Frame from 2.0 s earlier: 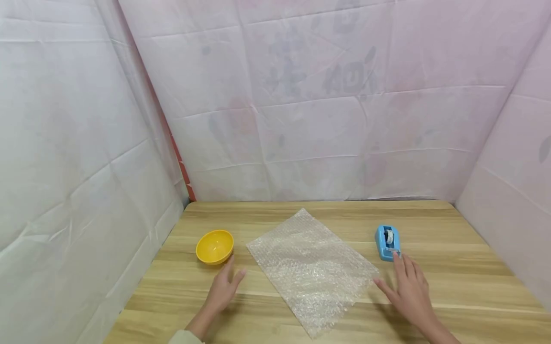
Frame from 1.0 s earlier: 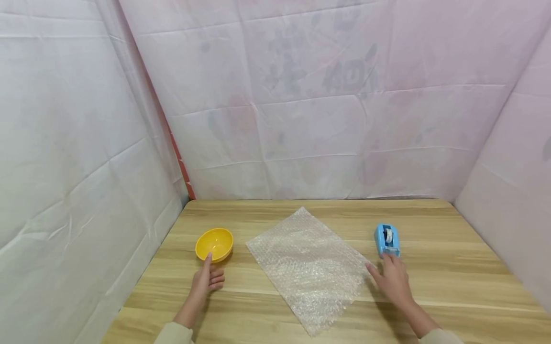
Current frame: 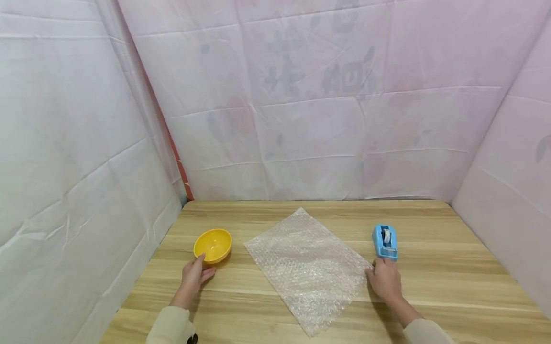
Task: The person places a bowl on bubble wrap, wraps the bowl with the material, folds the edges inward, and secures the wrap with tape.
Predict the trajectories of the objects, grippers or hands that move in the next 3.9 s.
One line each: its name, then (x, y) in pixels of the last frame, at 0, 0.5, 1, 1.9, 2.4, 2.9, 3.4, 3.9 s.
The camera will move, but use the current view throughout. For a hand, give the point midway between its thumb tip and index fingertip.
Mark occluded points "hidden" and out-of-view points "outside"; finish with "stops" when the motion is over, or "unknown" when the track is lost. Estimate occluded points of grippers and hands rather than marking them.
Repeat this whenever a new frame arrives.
yellow plastic bowl: (213, 247) (212, 247) (213, 246) (223, 243) (237, 240) (255, 242) (269, 241) (286, 244)
left hand: (207, 261) (209, 260) (208, 260) (217, 258) (234, 254) (253, 254) (267, 255) (284, 255)

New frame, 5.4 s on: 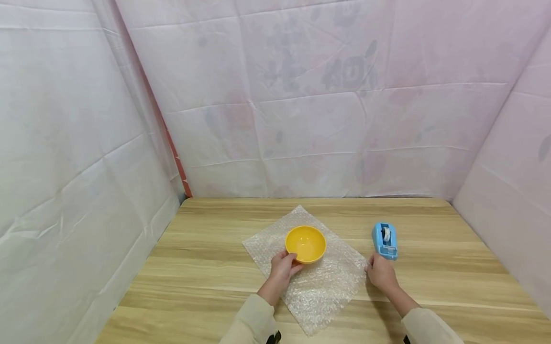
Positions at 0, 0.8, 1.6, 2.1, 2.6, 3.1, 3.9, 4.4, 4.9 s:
left hand: (304, 255) (304, 257) (304, 257) (303, 257) (304, 256) (303, 256) (304, 256) (285, 253) (254, 250)
right hand: (380, 272) (381, 271) (373, 276) (363, 275) (358, 259) (346, 250) (325, 261) (322, 263) (321, 266)

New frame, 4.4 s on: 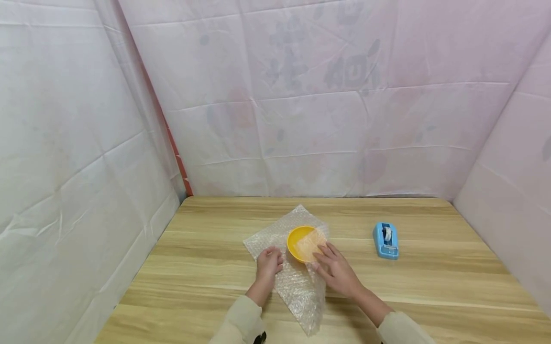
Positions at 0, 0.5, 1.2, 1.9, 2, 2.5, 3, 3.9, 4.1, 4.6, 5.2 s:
left hand: (286, 252) (255, 249) (249, 247) (256, 247) (258, 244) (258, 245) (259, 242) (265, 234) (265, 233) (272, 230) (281, 228)

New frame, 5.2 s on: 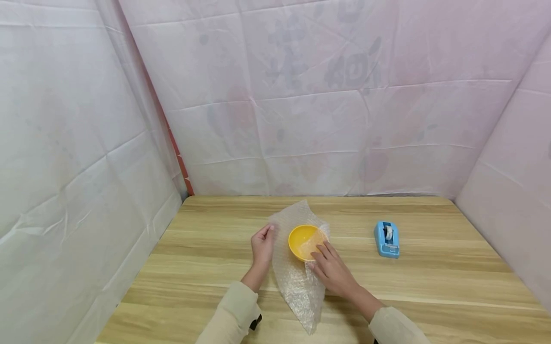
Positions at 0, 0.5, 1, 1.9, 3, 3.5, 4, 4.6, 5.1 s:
left hand: (281, 227) (298, 231) (316, 243) (313, 256) (302, 256) (298, 258) (299, 260) (302, 262) (304, 264)
right hand: (321, 264) (321, 264) (321, 264) (322, 262) (324, 263) (323, 264) (323, 263) (330, 262) (333, 270)

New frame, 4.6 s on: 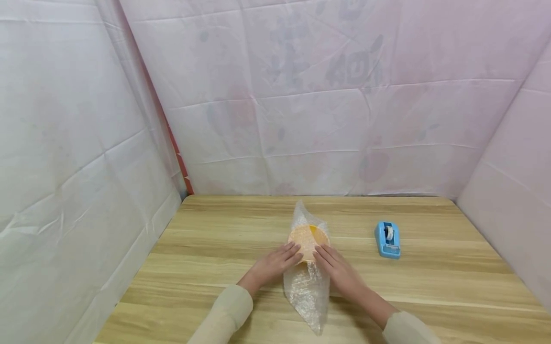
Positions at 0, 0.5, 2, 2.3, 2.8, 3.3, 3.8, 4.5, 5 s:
clear bubble wrap sheet: (307, 265) (308, 265) (309, 260) (309, 258) (309, 254) (308, 248) (309, 243) stops
left hand: (302, 262) (303, 264) (307, 268) (308, 265) (306, 265) (307, 259) (305, 250) (302, 249) (306, 253)
right hand: (330, 262) (333, 270) (325, 282) (325, 281) (331, 270) (333, 263) (333, 259) (334, 253) (332, 247)

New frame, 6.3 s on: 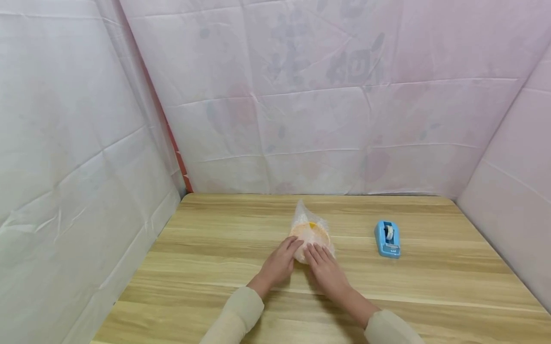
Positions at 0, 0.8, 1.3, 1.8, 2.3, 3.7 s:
left hand: (307, 251) (315, 254) (312, 256) (315, 261) (313, 256) (296, 232)
right hand: (317, 262) (320, 259) (319, 260) (318, 263) (319, 260) (325, 273)

